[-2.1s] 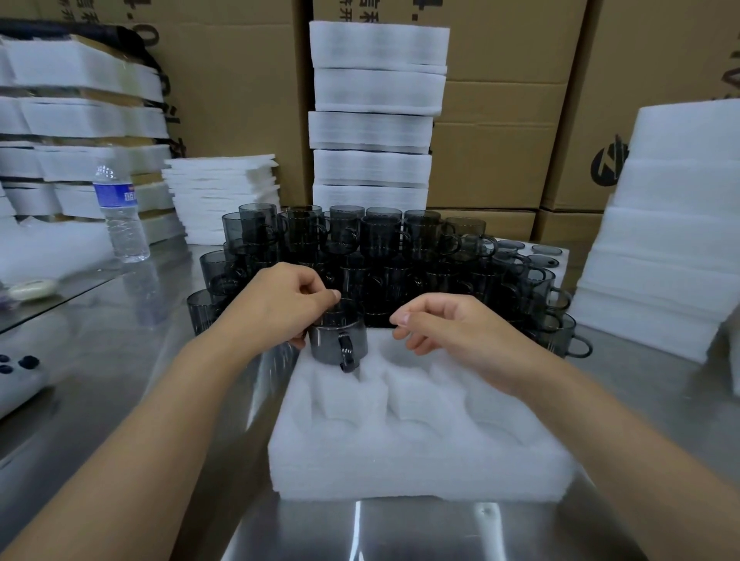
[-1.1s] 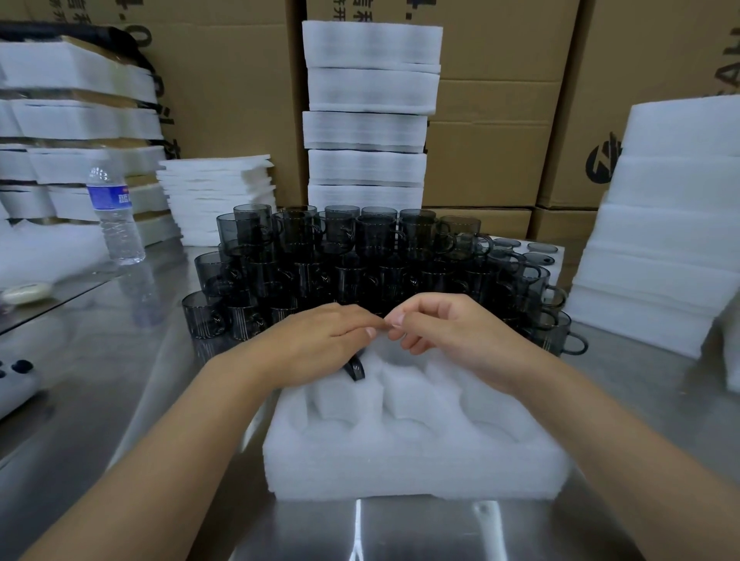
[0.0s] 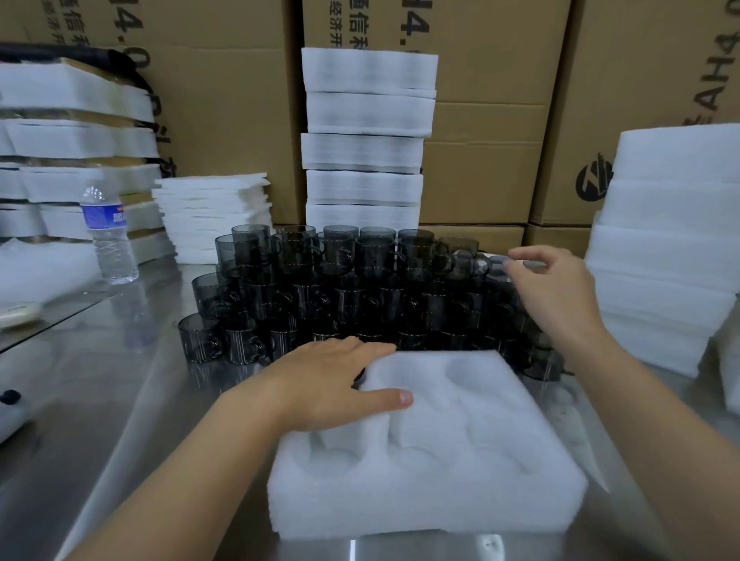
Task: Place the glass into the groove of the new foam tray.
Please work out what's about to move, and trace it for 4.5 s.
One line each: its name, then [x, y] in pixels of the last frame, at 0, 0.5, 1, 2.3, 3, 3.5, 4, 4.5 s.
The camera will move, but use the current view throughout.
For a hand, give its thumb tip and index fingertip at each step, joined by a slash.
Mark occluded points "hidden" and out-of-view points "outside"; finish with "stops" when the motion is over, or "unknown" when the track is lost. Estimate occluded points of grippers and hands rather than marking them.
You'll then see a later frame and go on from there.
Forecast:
smoky glass mug: [457, 259] [456, 259] [483, 222] [391, 316] [393, 316] [399, 321] [399, 331] [402, 349]
left hand: [409, 393]/[402, 341] [411, 394]/[402, 341] [411, 368]/[398, 332] [359, 284]/[383, 290] [368, 293]/[389, 293] [371, 301]/[396, 291] [391, 315]/[409, 301] [392, 313]/[392, 343]
right hand: [509, 256]/[503, 254] [476, 254]/[484, 258] [495, 232]/[493, 237] [399, 343]/[416, 346] [401, 336]/[422, 328] [403, 357]/[403, 301] [393, 352]/[390, 313] [409, 361]/[381, 329]

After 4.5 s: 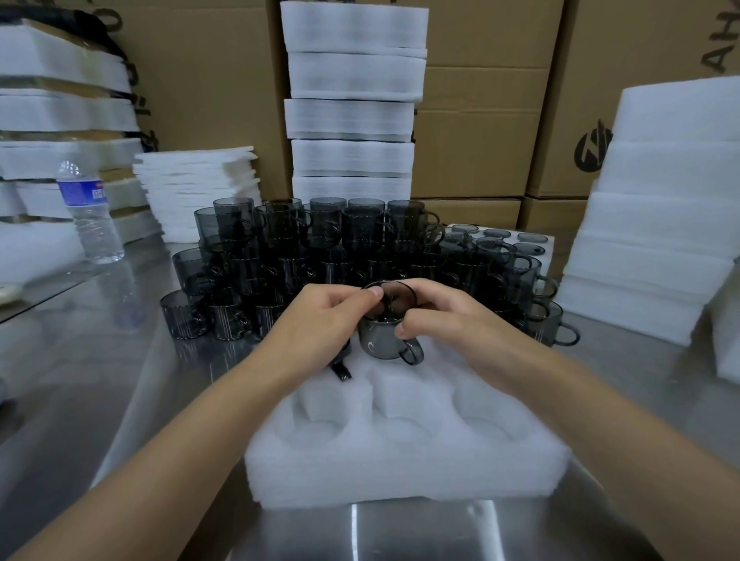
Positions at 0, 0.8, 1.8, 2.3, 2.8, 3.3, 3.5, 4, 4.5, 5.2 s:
smoky glass mug: [387, 320] [392, 327] [393, 338] [392, 343] stops
smoky glass mug: [517, 280] [517, 280] [517, 280] [517, 280] [517, 280] [517, 280] [518, 280] [521, 279] [527, 242] [385, 290]
left hand: [377, 284]/[379, 315] [380, 298]/[411, 295] [391, 294]/[399, 286] [359, 300]/[373, 286] [372, 325]/[384, 310] [403, 341]/[393, 321] [400, 340]/[390, 320] [399, 338]/[389, 321] [398, 336]/[390, 319] [398, 324]/[381, 269]
right hand: [393, 332]/[366, 301] [414, 315]/[384, 293] [402, 298]/[379, 290] [406, 303]/[394, 291] [408, 327]/[384, 319] [392, 334]/[375, 339] [447, 271]/[428, 261] [523, 282]/[521, 262] [534, 252]/[533, 235] [404, 318]/[399, 302]

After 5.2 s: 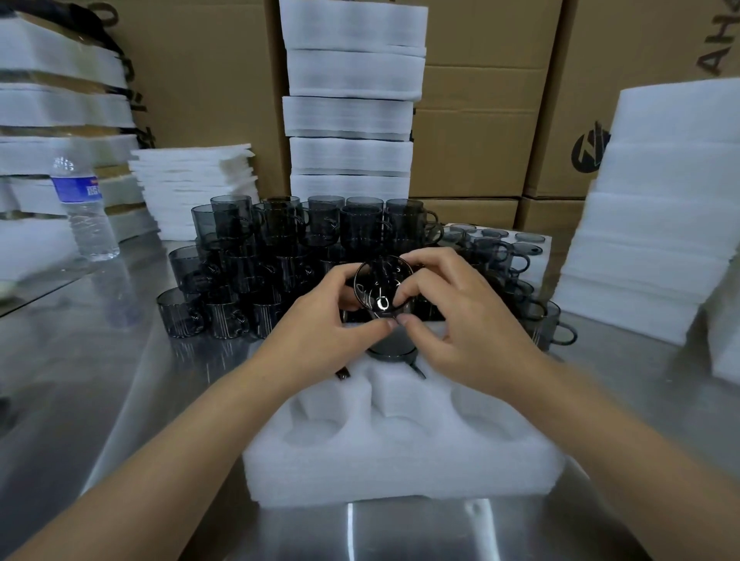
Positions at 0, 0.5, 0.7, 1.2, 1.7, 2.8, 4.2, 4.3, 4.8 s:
smoky glass mug: [384, 288] [384, 289] [383, 290] [382, 293] [385, 288] [420, 280] [459, 330] [462, 340] hidden
left hand: [397, 322]/[380, 267] [402, 321]/[370, 249] [403, 316]/[385, 259] [404, 318]/[388, 264] [404, 320]/[388, 258] [404, 304]/[394, 254] [386, 313]/[389, 283] [387, 314]/[390, 283] [387, 316]/[394, 287]
right hand: [403, 317]/[398, 301] [400, 317]/[391, 259] [396, 316]/[394, 258] [394, 319]/[390, 260] [397, 317]/[395, 256] [403, 298]/[423, 228] [439, 349]/[421, 311] [422, 331]/[422, 311] [399, 325]/[394, 325]

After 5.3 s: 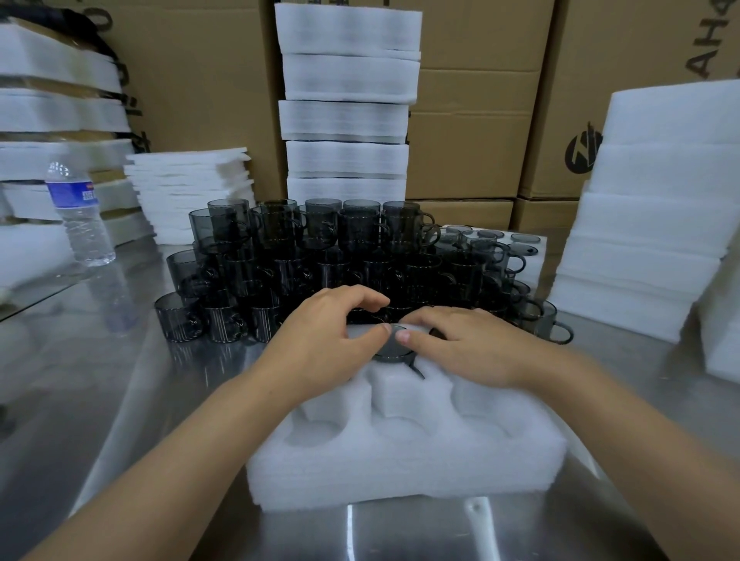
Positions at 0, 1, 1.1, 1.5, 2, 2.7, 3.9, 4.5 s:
smoky glass mug: [490, 285] [490, 285] [490, 285] [489, 282] [449, 241] [389, 293] stops
left hand: [388, 322]/[393, 297] [387, 323]/[393, 300] [388, 323]/[394, 300] [387, 322]/[393, 300] [380, 309]/[387, 298] [349, 265]/[366, 268] [367, 281]/[372, 278] [377, 289]/[376, 288]
right hand: [397, 331]/[390, 328] [475, 288]/[477, 258] [473, 290]/[481, 262] [475, 287]/[492, 269] [446, 258]/[471, 237] [397, 308]/[409, 281] [399, 318]/[396, 269] [407, 319]/[397, 267]

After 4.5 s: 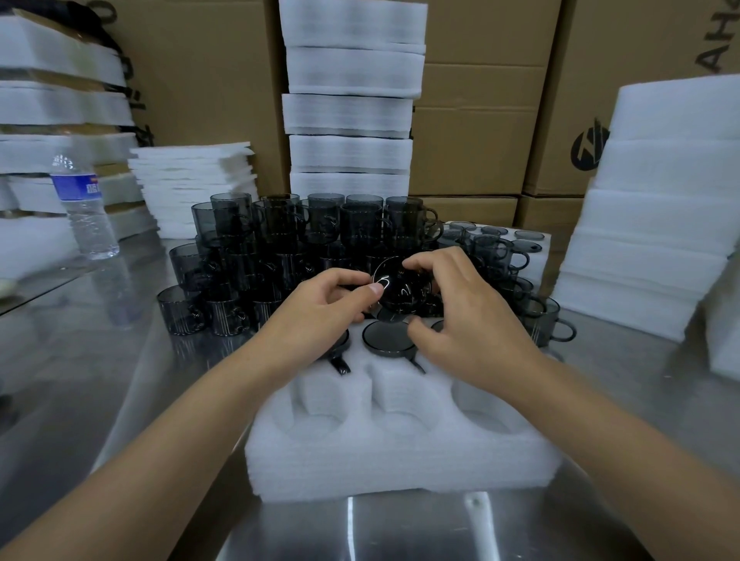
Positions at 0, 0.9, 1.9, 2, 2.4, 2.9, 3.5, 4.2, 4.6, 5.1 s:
smoky glass mug: [397, 287] [400, 285] [394, 292] [391, 289] [400, 285] [398, 280] [324, 370] [307, 387] [307, 391] [309, 398]
left hand: [379, 283]/[378, 282] [395, 312]/[383, 290] [409, 328]/[380, 307] [406, 325]/[378, 308] [412, 315]/[394, 321] [319, 240]/[353, 286] [347, 279]/[359, 290] [300, 350]/[328, 307] [285, 367]/[331, 313] [285, 386]/[335, 326]
right hand: [408, 314]/[399, 262] [432, 301]/[417, 240] [436, 293]/[410, 262] [429, 303]/[404, 258] [389, 321]/[399, 249] [384, 320]/[385, 238] [304, 417]/[311, 315] [291, 443]/[291, 341] [297, 413]/[290, 339] [295, 430]/[294, 352]

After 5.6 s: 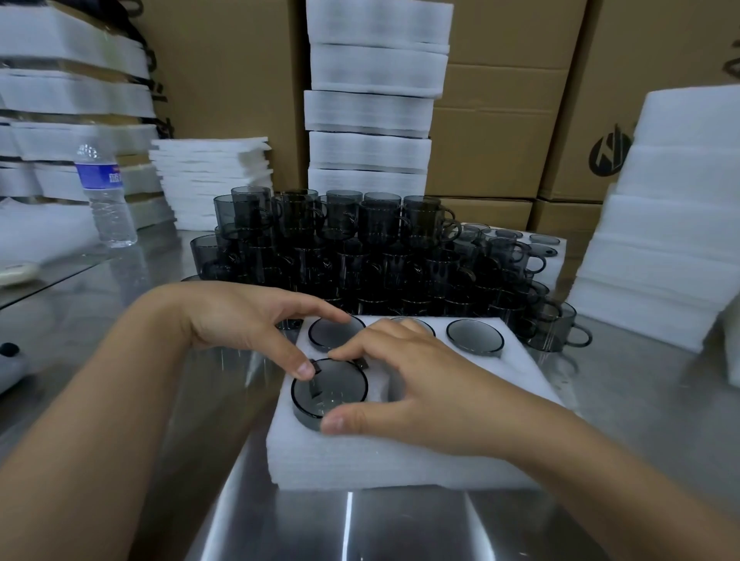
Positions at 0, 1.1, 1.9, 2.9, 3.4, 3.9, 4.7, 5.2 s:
smoky glass mug: [468, 280] [468, 280] [468, 280] [442, 249] [395, 273] [397, 289] [401, 291] [412, 295]
left hand: [310, 388]/[358, 327] [328, 390]/[366, 338] [425, 348]/[428, 355] [393, 291]/[399, 268] [406, 317]/[394, 264] [401, 325]/[395, 270] [401, 332]/[406, 267] [397, 333]/[415, 266]
right hand: [313, 426]/[315, 359] [330, 405]/[320, 356] [474, 283]/[479, 275] [476, 257]/[477, 260] [438, 276]/[439, 281] [436, 290]/[431, 283] stops

